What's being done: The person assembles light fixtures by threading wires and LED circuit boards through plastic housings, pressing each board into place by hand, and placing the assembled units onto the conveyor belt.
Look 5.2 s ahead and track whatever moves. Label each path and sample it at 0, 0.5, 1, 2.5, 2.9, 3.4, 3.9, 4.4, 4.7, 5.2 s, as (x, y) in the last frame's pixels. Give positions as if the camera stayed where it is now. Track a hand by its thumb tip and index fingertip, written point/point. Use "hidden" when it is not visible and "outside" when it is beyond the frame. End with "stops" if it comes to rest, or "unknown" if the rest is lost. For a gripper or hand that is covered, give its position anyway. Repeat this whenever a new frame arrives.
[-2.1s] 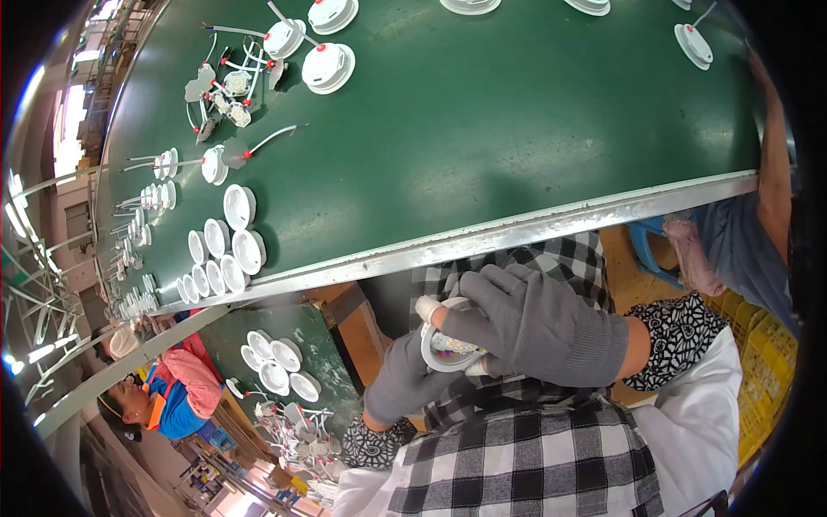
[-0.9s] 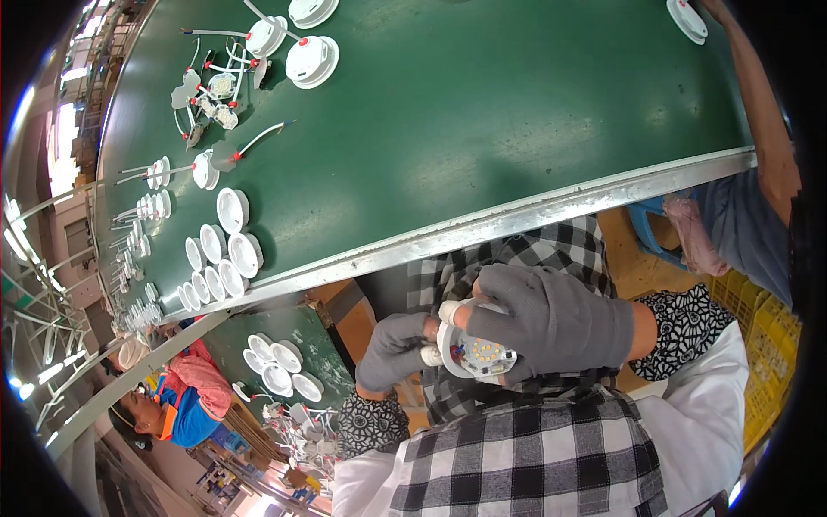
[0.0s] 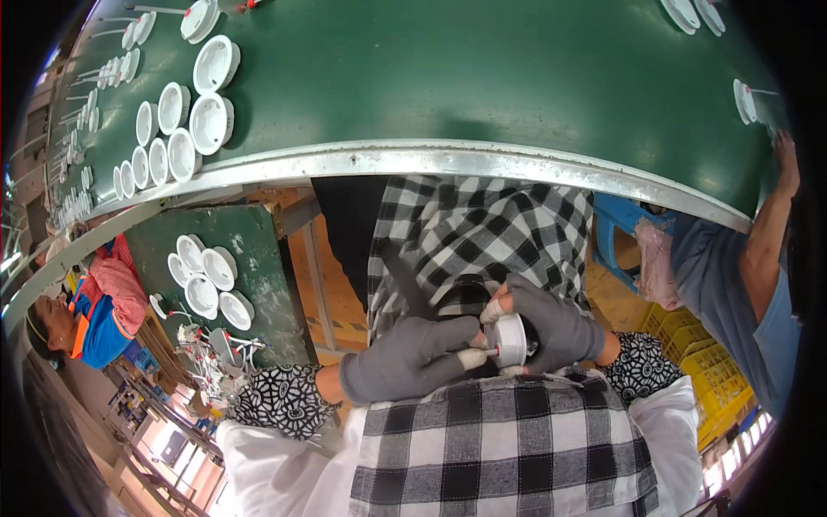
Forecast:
white round plastic housing: (509, 340) (487, 304) (470, 326) (477, 328) (475, 324) (470, 329) (470, 309) (471, 321) (474, 314) (482, 320)
LED circuit board with wire: (506, 319) (494, 310) (471, 325) (479, 329) (477, 323) (472, 336) (472, 306) (472, 321) (476, 312) (483, 319)
left hand: (477, 358)/(478, 345) (489, 351)/(482, 276) (476, 377)/(475, 284) (484, 375)/(494, 306) (485, 354)/(489, 295) (463, 321)/(478, 293) (467, 309)/(480, 268) (487, 373)/(484, 286) (494, 362)/(481, 281) (502, 358)/(485, 282)
right hand: (505, 375)/(486, 313) (473, 345)/(485, 262) (511, 342)/(499, 329) (507, 362)/(497, 344) (497, 351)/(493, 335) (502, 349)/(492, 337) (485, 313)/(481, 302) (477, 320)/(460, 296) (479, 314)/(458, 279) (491, 313)/(471, 283)

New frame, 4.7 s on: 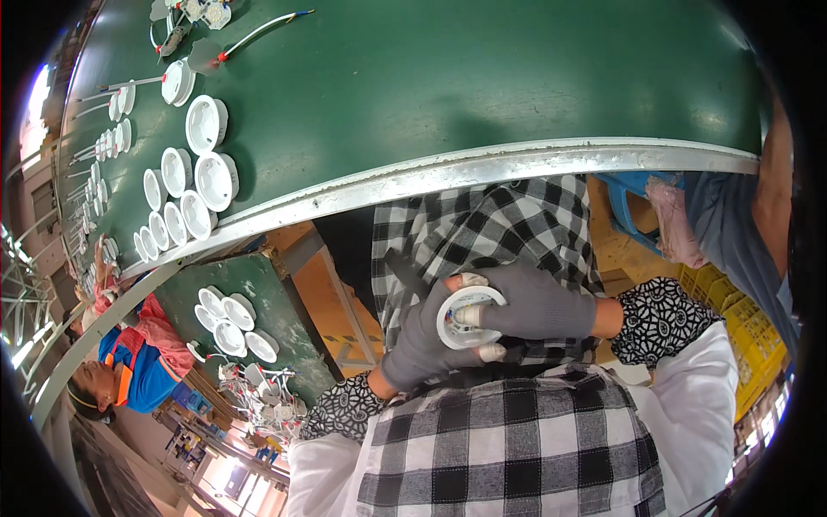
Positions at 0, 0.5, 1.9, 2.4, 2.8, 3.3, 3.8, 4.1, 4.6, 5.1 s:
white round plastic housing: (472, 319) (481, 324) outside stops
LED circuit board with wire: (204, 57) (204, 57) hidden (498, 111) (554, 181) (567, 185) (597, 226) (567, 238) (538, 211) (596, 128)
left hand: (497, 364)/(473, 286) (505, 358)/(478, 286) (328, 24)/(315, 13) (479, 232)/(499, 218) (487, 263)/(509, 264) (442, 248)/(440, 204) (439, 311)/(459, 279) (512, 289)/(521, 257) (497, 284)/(513, 275) (427, 281)/(427, 248)
right hand: (470, 320)/(449, 288) (482, 317)/(462, 290) (611, 34)/outside (498, 97)/(457, 139) (523, 190)/(488, 150) (568, 163)/(548, 219) (582, 252)/(574, 242) (559, 275)/(547, 254) (534, 216)/(522, 229) (594, 119)/(585, 149)

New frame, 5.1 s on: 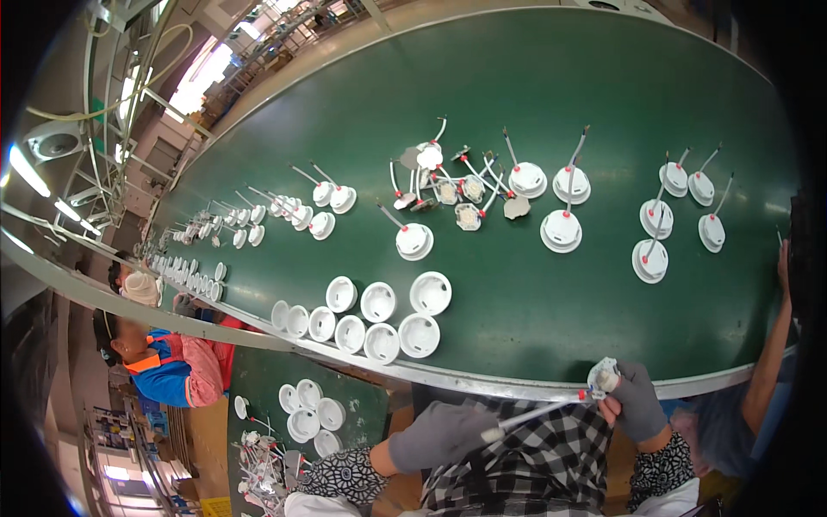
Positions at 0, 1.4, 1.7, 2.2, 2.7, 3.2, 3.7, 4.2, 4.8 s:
white round plastic housing: (430, 293) (568, 417) (550, 429) (482, 400) (490, 413) (488, 428) (503, 434) (495, 445) (506, 471)
LED circuit board with wire: (602, 377) (609, 369) (588, 388) (598, 430) (530, 433) (496, 434) (507, 436) (496, 450) hidden
left hand: (484, 441)/(492, 423) (556, 458)/(566, 386) (541, 458)/(540, 393) (498, 420)/(463, 381) (494, 423)/(473, 395) (494, 446)/(479, 413) (486, 446)/(482, 413) (461, 447)/(473, 439) (485, 483)/(489, 476)
right hand: (605, 372)/(597, 388) (609, 377)/(592, 371) (584, 399)/(582, 377) (588, 434)/(588, 426) (526, 440)/(536, 432) (500, 447)/(506, 416) (491, 465)/(521, 398) (487, 474)/(515, 412) (493, 498)/(502, 445)

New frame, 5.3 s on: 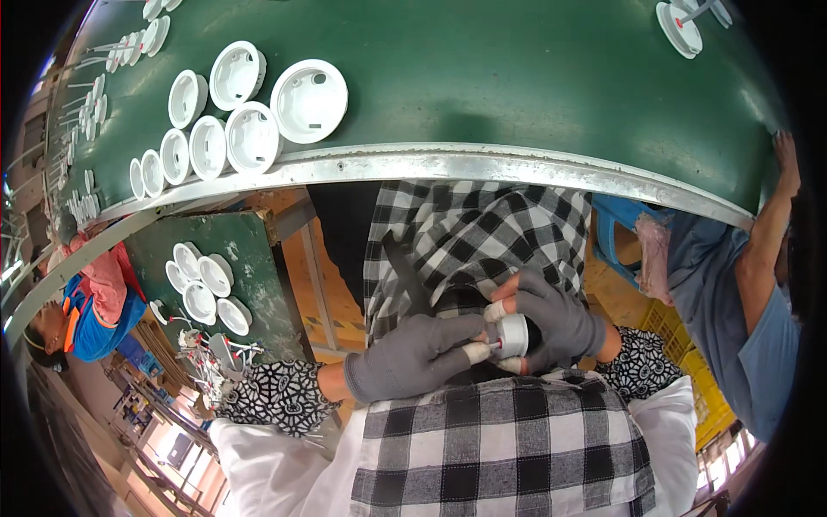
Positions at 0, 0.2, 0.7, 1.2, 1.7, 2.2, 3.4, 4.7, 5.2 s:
white round plastic housing: (510, 335) (510, 338) (476, 314) (462, 328) (463, 325) (454, 343) (454, 329) (445, 313) (444, 322)
LED circuit board with wire: hidden hidden (489, 310) (468, 327) (470, 325) (458, 343) (458, 327) (452, 312) (450, 323)
left hand: (484, 354)/(482, 348) (481, 357)/(480, 353) (490, 352)/(478, 271) (474, 383)/(472, 285) (480, 373)/(471, 287) (475, 374)/(475, 300) (476, 375)/(463, 288) (481, 355)/(458, 277) (474, 374)/(444, 282)
right hand: (506, 366)/(489, 314) (507, 369)/(489, 319) (484, 344)/(486, 255) (506, 345)/(492, 331) (496, 361)/(489, 341) (493, 343)/(473, 333) (466, 320)/(455, 308) (492, 297)/(462, 299) (492, 327)/(466, 304)

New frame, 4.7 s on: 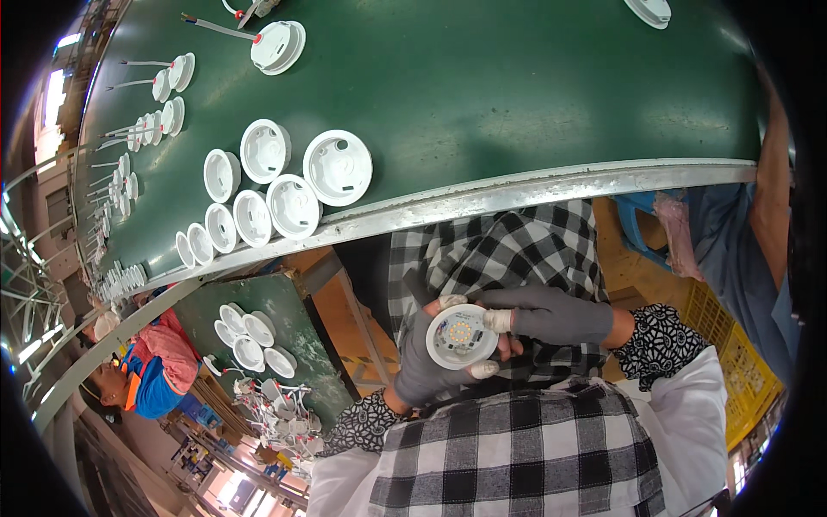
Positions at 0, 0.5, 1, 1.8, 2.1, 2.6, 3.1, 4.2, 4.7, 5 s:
white round plastic housing: (461, 336) (461, 345) (498, 327) (629, 40) stops
LED circuit board with wire: (460, 335) (460, 345) (501, 329) hidden hidden hidden hidden hidden hidden hidden
white round plastic housing: (337, 167) (337, 167) (337, 167) (337, 167) (337, 167) (337, 167) (337, 167) (337, 167) (418, 153) (515, 170)
LED circuit board with wire: hidden hidden hidden outside outside outside (588, 157) (600, 214) (646, 123) (600, 173)
left hand: (492, 370)/(465, 303) (491, 389)/(452, 310) (528, 358)/(497, 293) outside (301, 9)/outside (191, 21)/outside (479, 264)/(461, 228) (526, 282)/(517, 273) (397, 137)/(411, 107) (468, 163)/(465, 127)
right hand: (490, 317)/(470, 322) (494, 344)/(472, 326) (505, 331)/(492, 310) (661, 73)/(651, 41) (673, 106)/(671, 78) (426, 76)/(413, 19) (595, 143)/(565, 166) (602, 210)/(584, 227) (653, 120)/(625, 123) (568, 168)/(582, 144)

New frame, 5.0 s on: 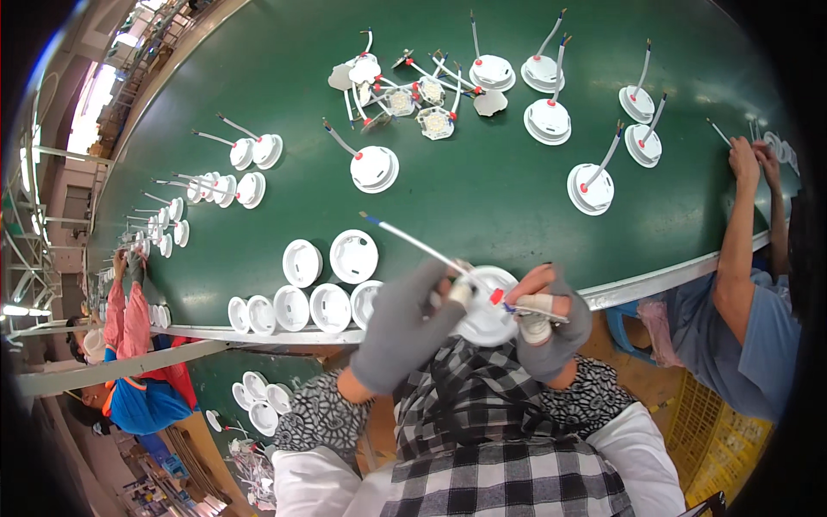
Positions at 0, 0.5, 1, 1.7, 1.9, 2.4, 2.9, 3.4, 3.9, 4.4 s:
white round plastic housing: (486, 306) (483, 343) (418, 331) (441, 352) (441, 357) (448, 365) (439, 376) (457, 385) (478, 412) (481, 425)
LED circuit board with wire: (538, 311) (565, 314) (564, 346) (464, 367) (452, 369) (450, 371) (440, 387) (466, 393) hidden hidden
left hand: (454, 302)/(456, 274) (490, 390)/(472, 320) (441, 355)/(393, 311) (447, 370)/(420, 334) (446, 374)/(420, 335) (447, 379)/(431, 337) (411, 388)/(417, 366) (423, 407)/(432, 396) (456, 425)/(461, 417) (458, 441)/(462, 436)
right hand: (514, 311)/(527, 293) (542, 340)/(548, 315) (549, 347)/(546, 346) (474, 380)/(469, 352) (462, 383)/(457, 353) (447, 398)/(468, 321) (442, 412)/(461, 334) (454, 431)/(460, 353) (481, 443)/(464, 393) (493, 454)/(466, 415)

